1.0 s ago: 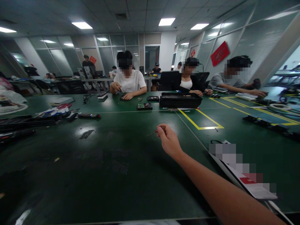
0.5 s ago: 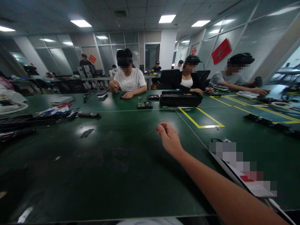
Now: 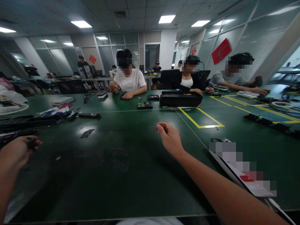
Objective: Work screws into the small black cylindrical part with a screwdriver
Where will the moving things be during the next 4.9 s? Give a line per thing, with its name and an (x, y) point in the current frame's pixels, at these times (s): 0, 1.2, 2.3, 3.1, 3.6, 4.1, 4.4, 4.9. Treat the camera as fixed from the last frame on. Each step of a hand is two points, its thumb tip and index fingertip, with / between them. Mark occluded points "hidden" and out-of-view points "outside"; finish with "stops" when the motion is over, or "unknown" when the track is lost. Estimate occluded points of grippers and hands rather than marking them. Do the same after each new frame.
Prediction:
small screwdriver with red-trimmed handle: (157, 128) (157, 132) (155, 135) (154, 135) (154, 134) (159, 130) (157, 131) (154, 133)
small black cylindrical part: (32, 144) (143, 139) stops
left hand: (31, 131)/(35, 136) (146, 142)/(148, 135) (146, 142)/(147, 135) (145, 141)/(146, 134) stops
right hand: (158, 126)/(156, 126) (160, 127)/(158, 128) (156, 129)/(154, 134) (155, 133)/(152, 127) (156, 132)/(155, 128) (163, 124)/(161, 127) (159, 126)/(158, 128) (155, 133)/(153, 133)

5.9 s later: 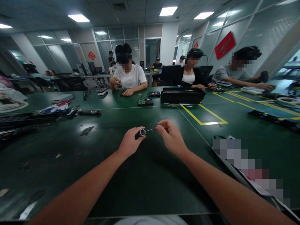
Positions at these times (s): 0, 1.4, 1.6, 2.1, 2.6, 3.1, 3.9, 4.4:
small screwdriver with red-trimmed handle: (156, 128) (158, 128) (158, 128) (158, 128) (156, 131) (157, 131) (164, 126) (159, 127)
right hand: (158, 125)/(157, 126) (161, 124)/(159, 127) (161, 124)/(159, 126) (159, 122)/(160, 129) (157, 129)/(155, 128) (159, 127)/(155, 122) (168, 119)/(166, 123) (162, 121)/(160, 125)

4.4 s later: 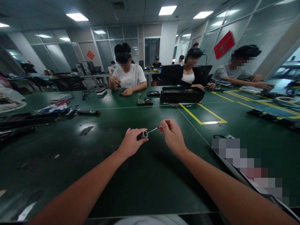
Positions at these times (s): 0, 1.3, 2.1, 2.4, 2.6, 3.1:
small screwdriver with red-trimmed handle: (159, 127) (157, 131) (162, 125) (162, 125) (163, 122) (166, 123)
small black cylindrical part: (143, 135) (141, 135) (141, 131) (140, 133) (140, 131) (151, 128)
left hand: (147, 139)/(147, 130) (145, 138)/(146, 131) (144, 135)/(145, 127) (144, 137)/(144, 131) (144, 134)/(144, 129) (158, 132)/(154, 130)
right hand: (162, 121)/(160, 124) (157, 125)/(155, 127) (166, 119)/(164, 125) (165, 119)/(163, 122) (166, 119)/(164, 118) (165, 119)/(163, 116)

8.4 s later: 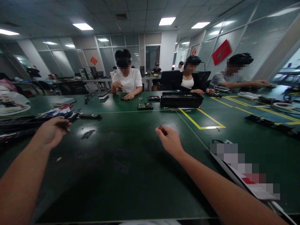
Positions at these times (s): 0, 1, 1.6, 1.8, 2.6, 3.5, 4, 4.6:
small screwdriver with red-trimmed handle: (159, 129) (155, 132) (156, 132) (157, 132) (156, 135) stops
small black cylindrical part: (63, 126) (141, 137) stops
left hand: (66, 122)/(67, 121) (145, 140)/(146, 135) (145, 142)/(146, 132) (145, 141)/(145, 135) stops
right hand: (157, 129)/(156, 133) (157, 131)/(156, 129) (157, 129)/(157, 131) (158, 128)/(158, 130) (157, 129)/(161, 139) (158, 131)/(155, 131) (156, 131)/(153, 133) (156, 132)/(153, 130)

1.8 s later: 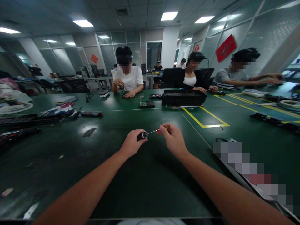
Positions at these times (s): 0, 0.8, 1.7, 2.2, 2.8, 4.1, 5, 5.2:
left hand: (146, 140)/(147, 134) (146, 139)/(147, 132) (146, 141)/(147, 133) (146, 140)/(146, 132) (145, 140)/(147, 132) (145, 136)/(145, 129) (160, 156)/(160, 153) (162, 158)/(160, 154)
right hand: (160, 126)/(159, 128) (158, 127)/(163, 138) (160, 129)/(157, 129) (158, 129)/(155, 131) (158, 130)/(154, 128) (165, 124)/(164, 123) (163, 125)/(161, 124) (162, 125)/(161, 124)

